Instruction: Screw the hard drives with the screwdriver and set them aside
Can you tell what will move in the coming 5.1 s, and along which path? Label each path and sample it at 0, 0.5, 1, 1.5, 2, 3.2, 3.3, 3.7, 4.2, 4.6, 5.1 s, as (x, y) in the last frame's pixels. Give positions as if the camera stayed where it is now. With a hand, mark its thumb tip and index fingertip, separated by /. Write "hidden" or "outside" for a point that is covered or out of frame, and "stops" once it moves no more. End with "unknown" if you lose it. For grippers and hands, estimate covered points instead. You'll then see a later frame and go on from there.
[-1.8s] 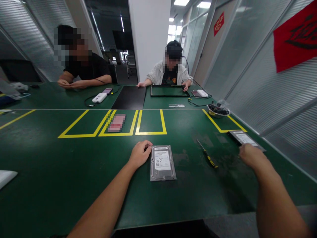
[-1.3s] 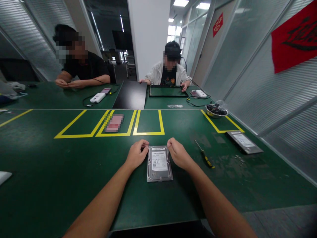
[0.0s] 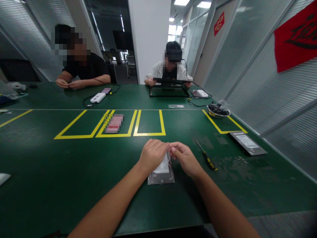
black and yellow screwdriver: (208, 158) (208, 158) (208, 158) (208, 158) (208, 158) (208, 158) (208, 158) (208, 158) (205, 150) (198, 128) (190, 127)
left hand: (168, 149)/(169, 147) (161, 143)/(162, 143) (165, 142)/(166, 144) (166, 144)/(167, 146) (166, 145)/(167, 148) (165, 151)/(166, 150) (165, 151)/(166, 151) (165, 150)/(163, 152) (166, 151)/(164, 152) (165, 152)/(164, 152) (162, 152)/(168, 147)
right hand: (171, 147)/(168, 148) (169, 172)/(165, 155) (176, 186)/(165, 155) (174, 186)/(165, 155) (174, 186)/(164, 155) (176, 183)/(166, 156) (177, 172)/(171, 159) (212, 157)/(217, 157) (207, 152)/(209, 153) (202, 124)/(202, 123) (193, 126)/(197, 121)

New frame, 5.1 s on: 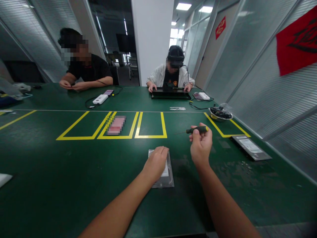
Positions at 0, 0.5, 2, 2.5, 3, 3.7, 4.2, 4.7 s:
black and yellow screwdriver: (192, 131) (181, 138) (175, 138) (170, 136) stops
right hand: (196, 129)/(199, 124) (182, 138)/(188, 128) (175, 138)/(178, 129) (168, 134)/(170, 130) (169, 132)/(175, 131) (171, 134)/(174, 132) (175, 135)/(169, 133) (172, 134)/(168, 129)

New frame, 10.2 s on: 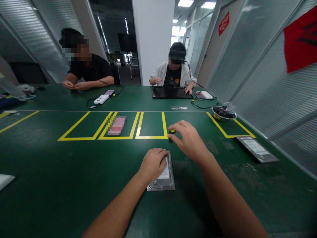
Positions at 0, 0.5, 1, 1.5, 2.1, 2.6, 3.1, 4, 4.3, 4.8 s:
right hand: (171, 135)/(169, 130) (173, 134)/(168, 129) (172, 135)/(167, 129) (170, 135)/(168, 130) (174, 134)/(168, 131) (174, 134)/(168, 130) (171, 134)/(169, 130) (170, 135)/(174, 133) (170, 135)/(174, 133) (173, 133)/(172, 131)

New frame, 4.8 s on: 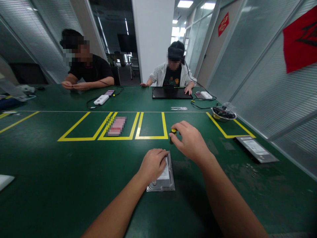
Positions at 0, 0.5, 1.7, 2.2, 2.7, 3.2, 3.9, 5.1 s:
black and yellow screwdriver: (172, 139) (172, 139) (171, 139) (171, 139) (171, 139) (182, 131) (196, 156) (195, 155)
right hand: (172, 134)/(172, 131) (171, 134)/(170, 130) (172, 134)/(168, 131) (173, 134)/(168, 129) (173, 134)/(169, 129) (185, 128)/(184, 123) (198, 162)/(198, 158) (249, 168)/(247, 165)

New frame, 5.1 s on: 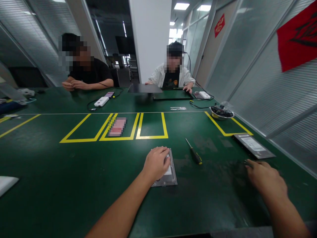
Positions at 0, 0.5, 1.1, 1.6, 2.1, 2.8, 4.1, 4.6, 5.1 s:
left hand: (169, 157)/(171, 150) (169, 157)/(171, 150) (169, 157)/(171, 150) (169, 157)/(171, 149) (169, 157)/(171, 149) (169, 158)/(171, 150) (161, 150)/(162, 151) (149, 151)/(150, 153) (151, 158)/(152, 159)
right hand: (247, 164)/(245, 161) (254, 167)/(254, 168) (253, 169)/(253, 167) (255, 172)/(253, 174) (250, 169)/(250, 174) (235, 158)/(235, 161) (166, 156)/(171, 159) (166, 162)/(166, 163) (161, 186)/(157, 171)

